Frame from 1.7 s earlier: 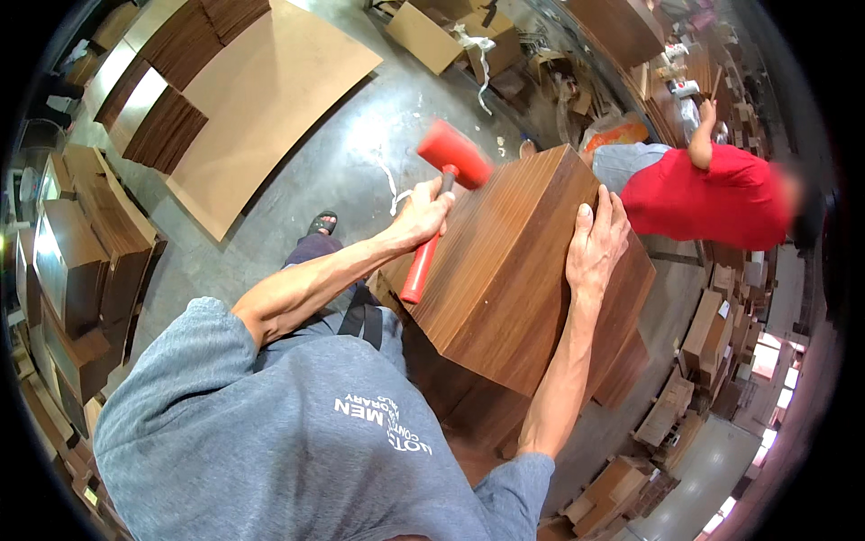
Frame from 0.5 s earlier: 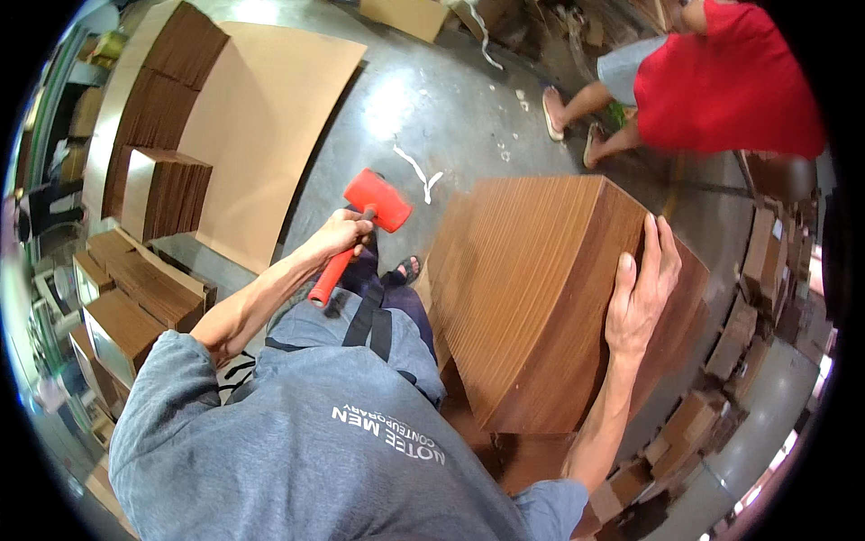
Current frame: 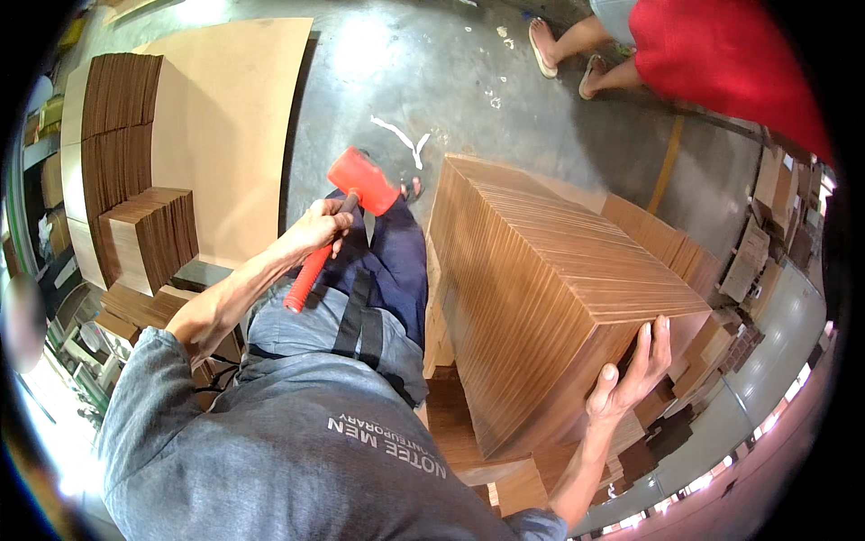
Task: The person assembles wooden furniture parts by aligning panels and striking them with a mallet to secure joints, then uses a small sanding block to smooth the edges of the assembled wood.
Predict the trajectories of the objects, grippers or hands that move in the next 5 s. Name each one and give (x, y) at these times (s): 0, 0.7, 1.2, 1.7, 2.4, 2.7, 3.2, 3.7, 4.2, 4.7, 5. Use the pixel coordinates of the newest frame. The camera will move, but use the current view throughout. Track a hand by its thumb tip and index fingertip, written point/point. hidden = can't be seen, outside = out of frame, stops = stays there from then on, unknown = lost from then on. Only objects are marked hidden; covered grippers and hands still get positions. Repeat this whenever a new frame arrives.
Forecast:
red rubber mallet: (347, 204) (396, 194) (410, 201) (397, 177) (445, 232) (429, 224) (418, 209) (425, 201) (454, 249) (386, 184) (326, 120)
left hand: (348, 220)/(349, 225) (404, 200)/(404, 199) (415, 203)/(419, 205) (398, 184)/(401, 188) (448, 232)/(457, 244) (435, 227)/(440, 236) (426, 212)/(428, 212) (431, 199)/(436, 199) (462, 250)/(468, 264) (389, 185)/(396, 200) (326, 119)/(332, 136)
right hand: (614, 363)/(648, 323) (662, 361)/(683, 318) (663, 302)/(657, 273) (649, 291)/(662, 259) (661, 288)/(658, 259) (650, 293)/(659, 260) (656, 293)/(658, 263) (662, 292)/(660, 261) (659, 287)/(663, 259) (659, 283)/(668, 262) (584, 335)/(641, 295)

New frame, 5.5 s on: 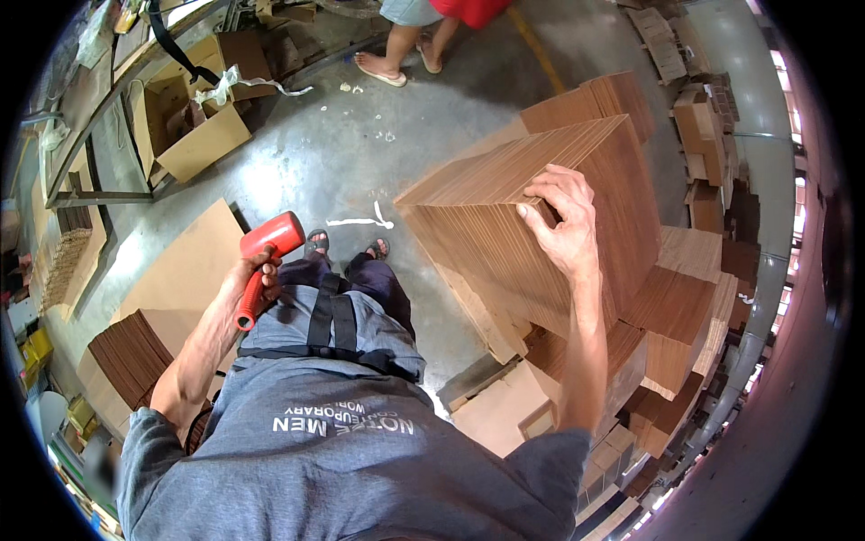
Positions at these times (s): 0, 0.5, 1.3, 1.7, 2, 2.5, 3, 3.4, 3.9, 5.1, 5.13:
red rubber mallet: (266, 254) (265, 250) (379, 178) (436, 164) (455, 180) (450, 176) (451, 170) (448, 174) (418, 178) (419, 362) (420, 362)
left hand: (266, 251)/(276, 259) (267, 249)/(276, 255) (382, 203)/(364, 210) (427, 187)/(408, 182) (440, 200)/(426, 191) (436, 198)/(421, 191) (438, 194)/(422, 187) (434, 198)/(417, 191) (404, 199)/(390, 192) (642, 323)/(650, 310) (648, 320)/(656, 307)
right hand: (525, 209)/(534, 194) (517, 208)/(533, 188) (545, 336)/(558, 326) (552, 325)/(568, 312) (551, 332)/(566, 318) (549, 329)/(560, 318) (549, 327)/(556, 317) (548, 328)/(559, 316) (536, 328)/(540, 328) (430, 358)/(432, 361) (431, 357)/(434, 360)

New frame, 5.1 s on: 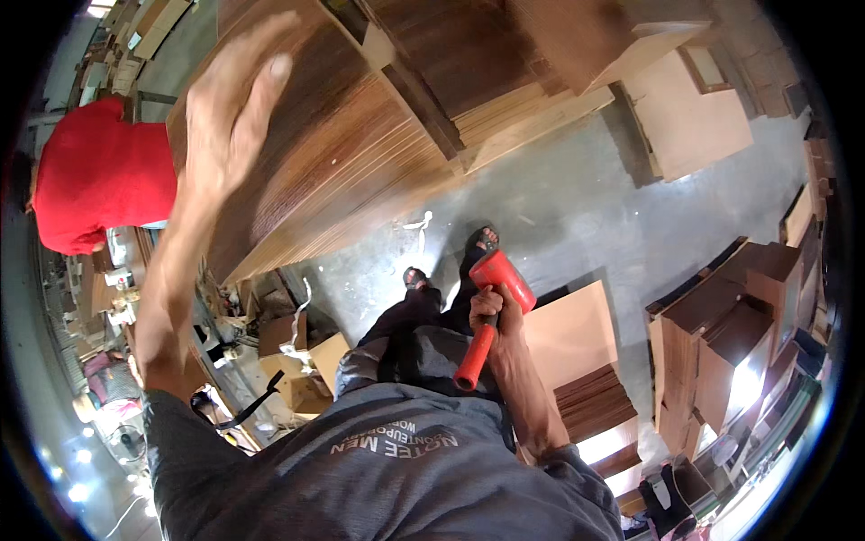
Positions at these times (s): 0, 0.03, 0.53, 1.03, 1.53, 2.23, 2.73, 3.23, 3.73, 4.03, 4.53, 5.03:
red rubber mallet: (493, 303) (491, 303) (458, 289) (446, 257) (460, 257) (450, 242) (445, 240) (449, 244) (448, 245) (446, 241) (453, 242) (453, 239)
left hand: (298, 68)/(301, 31) (305, 41)/(306, 6) (360, 37)/(359, 31) (352, 48)/(355, 48) (349, 47)/(346, 52) stops
right hand: (500, 280)/(496, 288) (498, 281)/(493, 288) (470, 263)/(462, 267) (457, 237)/(450, 237) (471, 244)/(461, 239) (460, 233)/(451, 229) (454, 228)/(446, 226) (457, 231)/(449, 229) (455, 233)/(447, 231) (452, 230)/(446, 230) (460, 231)/(451, 229) (459, 226)/(452, 225)

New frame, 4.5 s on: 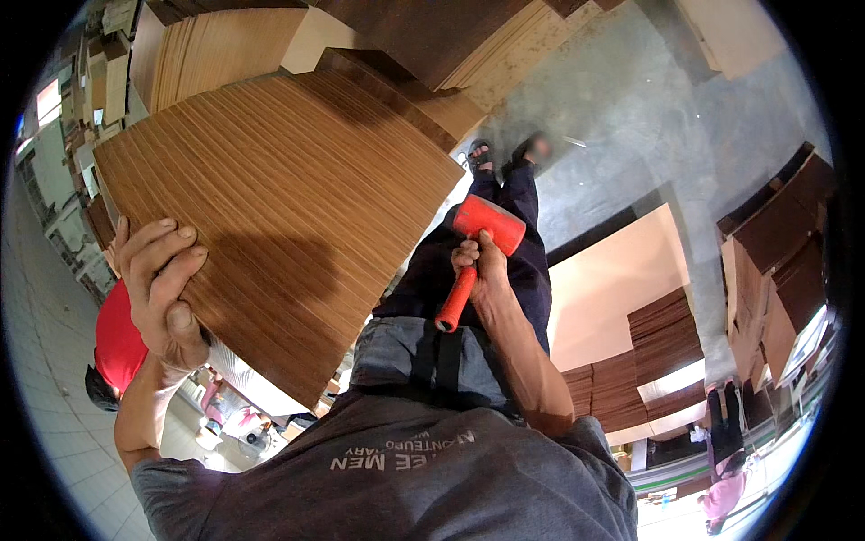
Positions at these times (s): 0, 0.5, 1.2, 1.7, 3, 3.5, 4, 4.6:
red rubber mallet: (478, 249) (478, 249) (470, 260) (473, 239) (471, 328) (436, 368) (447, 353) (450, 325)
left hand: (182, 314)/(197, 256) (181, 310)/(196, 258) (186, 312)/(197, 261) (185, 313)/(195, 260) (192, 288)/(198, 249) (190, 279)/(198, 251) (192, 278)/(200, 245) (191, 288)/(199, 250)
right hand: (486, 229)/(472, 236) (482, 228)/(472, 234) (478, 234)/(463, 242) (478, 219)/(468, 227) (485, 306)/(463, 319) (455, 345)/(432, 360) (464, 332)/(442, 345) (461, 298)/(445, 312)

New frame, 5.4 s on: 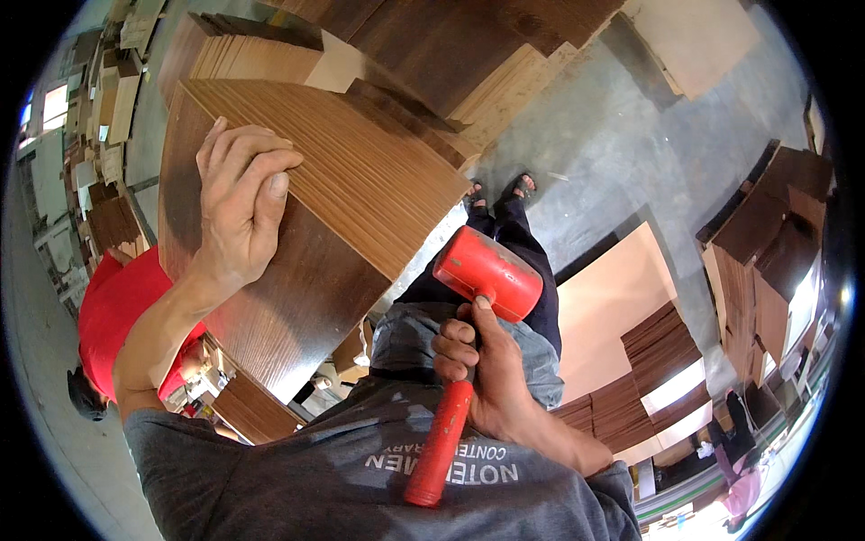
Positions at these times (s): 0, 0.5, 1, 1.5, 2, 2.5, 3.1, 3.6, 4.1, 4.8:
red rubber mallet: (474, 322) (452, 325) (468, 282) (471, 282) (479, 257) (481, 239) (518, 235) (517, 199) (507, 241) (482, 237)
left hand: (283, 173)/(291, 160) (282, 174)/(290, 159) (280, 176)/(287, 161) (278, 181)/(286, 165) (277, 186)/(282, 169) (273, 195)/(279, 177) (275, 197)/(280, 178) (276, 192)/(286, 176) stops
right hand: (487, 296)/(466, 309) (462, 299)/(443, 317) (475, 258)/(463, 271) (481, 265)/(465, 278) (486, 240)/(475, 250) (484, 223)/(476, 229) (513, 229)/(509, 238) (515, 199)/(516, 211) (507, 227)/(504, 232) (486, 223)/(478, 230)

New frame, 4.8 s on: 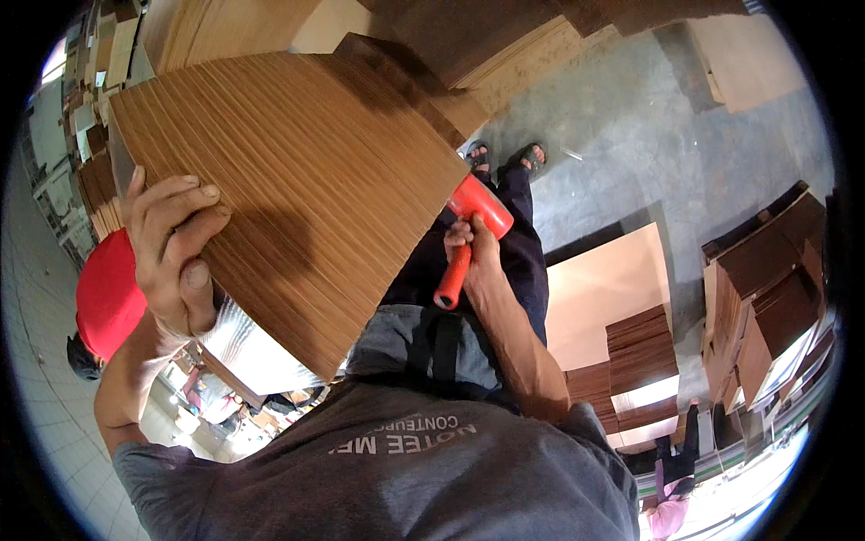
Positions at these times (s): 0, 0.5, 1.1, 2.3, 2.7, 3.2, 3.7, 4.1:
red rubber mallet: (472, 227) (471, 231) (534, 184) (517, 198) (520, 200) (506, 228) (585, 308) (585, 300)
left hand: (197, 260)/(216, 216) (201, 255)/(216, 212) (205, 260)/(220, 215) (224, 252)/(226, 218) (230, 244)/(227, 216) (209, 247)/(217, 204) (135, 396)/(115, 370) (257, 378)/(253, 352)
right hand: (479, 211)/(468, 219) (478, 211)/(465, 218) (523, 182)/(525, 188) (510, 196)/(513, 205) (508, 201)/(513, 211) (501, 238)/(499, 235) (582, 303)/(574, 303) (581, 300)/(576, 297)

